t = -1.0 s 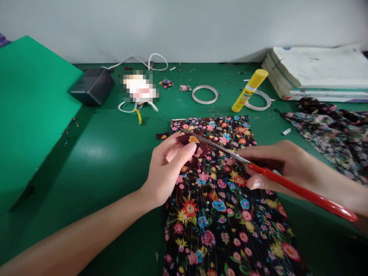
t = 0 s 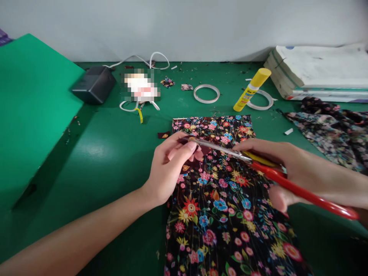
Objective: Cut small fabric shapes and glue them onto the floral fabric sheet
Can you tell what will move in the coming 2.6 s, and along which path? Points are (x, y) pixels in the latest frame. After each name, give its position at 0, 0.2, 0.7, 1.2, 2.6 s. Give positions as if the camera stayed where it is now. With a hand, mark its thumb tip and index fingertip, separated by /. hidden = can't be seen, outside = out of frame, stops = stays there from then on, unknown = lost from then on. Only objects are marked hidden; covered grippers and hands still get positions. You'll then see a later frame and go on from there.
left hand: (196, 142)/(199, 152) (198, 146)/(202, 155) (204, 150)/(205, 160) (203, 149)/(206, 158) (198, 147)/(202, 159)
right hand: (249, 195)/(227, 160) (255, 202)/(220, 157) (248, 190)/(222, 163) (243, 182)/(232, 175) (260, 204)/(229, 163)

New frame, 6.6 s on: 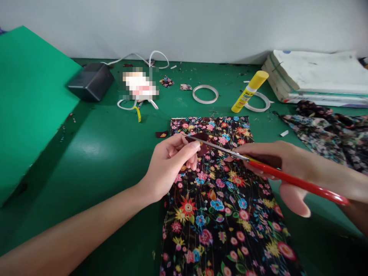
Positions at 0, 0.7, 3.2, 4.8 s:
left hand: (198, 143)/(189, 160) (198, 141)/(194, 154) (202, 149)/(197, 163) (201, 145)/(194, 161)

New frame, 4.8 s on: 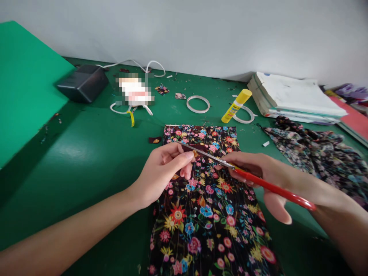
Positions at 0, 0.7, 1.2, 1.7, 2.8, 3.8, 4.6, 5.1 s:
red and yellow handled scissors: hidden (241, 172) (249, 175) (251, 175) (251, 173) (249, 173) stops
left hand: (193, 152)/(186, 168) (194, 152)/(193, 165) (196, 157)/(187, 175) (198, 160)/(188, 177) (194, 154)/(192, 167) (193, 153)/(189, 168) stops

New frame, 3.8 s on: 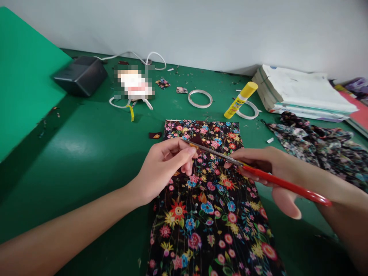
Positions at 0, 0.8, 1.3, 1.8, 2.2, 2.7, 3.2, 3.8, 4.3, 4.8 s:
red and yellow handled scissors: (252, 169) (250, 170) (250, 169) (241, 165) (233, 162) (237, 152) (239, 145) (238, 148) (248, 158) (244, 163)
small maroon fabric piece with orange leaf: (194, 146) (193, 145) (193, 146) (209, 181) (211, 187) (213, 179) (208, 171) (209, 171) (197, 152) (199, 156)
left hand: (195, 149)/(191, 164) (194, 148)/(189, 164) (194, 148)/(189, 165) (208, 180)/(200, 194) (210, 190)/(203, 198) (213, 183)/(207, 187) (207, 173)/(201, 184) (211, 175)/(205, 187) (200, 156)/(207, 168) (199, 161)/(199, 183)
right hand: (270, 192)/(234, 175) (256, 190)/(240, 178) (235, 182)/(231, 173) unknown

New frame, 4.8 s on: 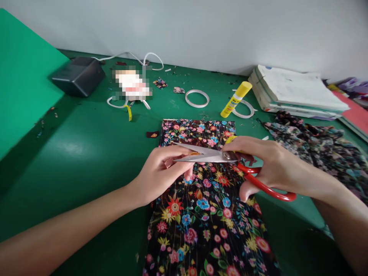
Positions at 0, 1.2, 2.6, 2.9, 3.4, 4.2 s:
red and yellow handled scissors: (237, 159) (236, 159) (235, 159) (236, 159) (244, 150) (223, 150)
left hand: (194, 158)/(194, 179) (194, 159)/(191, 181) (195, 160)/(196, 179) (196, 159)/(202, 174) (195, 155)/(199, 172) (190, 155)/(190, 164)
right hand: (236, 199)/(222, 154) (235, 199)/(220, 154) (234, 198)/(221, 156) (232, 197)/(222, 154) (230, 179)/(227, 139) (212, 164)/(218, 143)

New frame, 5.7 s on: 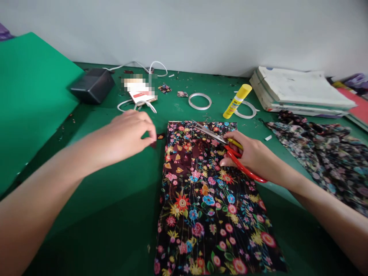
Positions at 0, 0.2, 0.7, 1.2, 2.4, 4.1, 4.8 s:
maroon fabric scrap with orange spot: (168, 166) (168, 166) (168, 166) hidden hidden (168, 162) (133, 147)
left hand: (154, 137)/(152, 142) (153, 134)/(158, 133) (178, 145)/(180, 149) (186, 150)/(188, 151) (187, 158)/(184, 162) (169, 151)/(173, 148) (196, 155)/(204, 152)

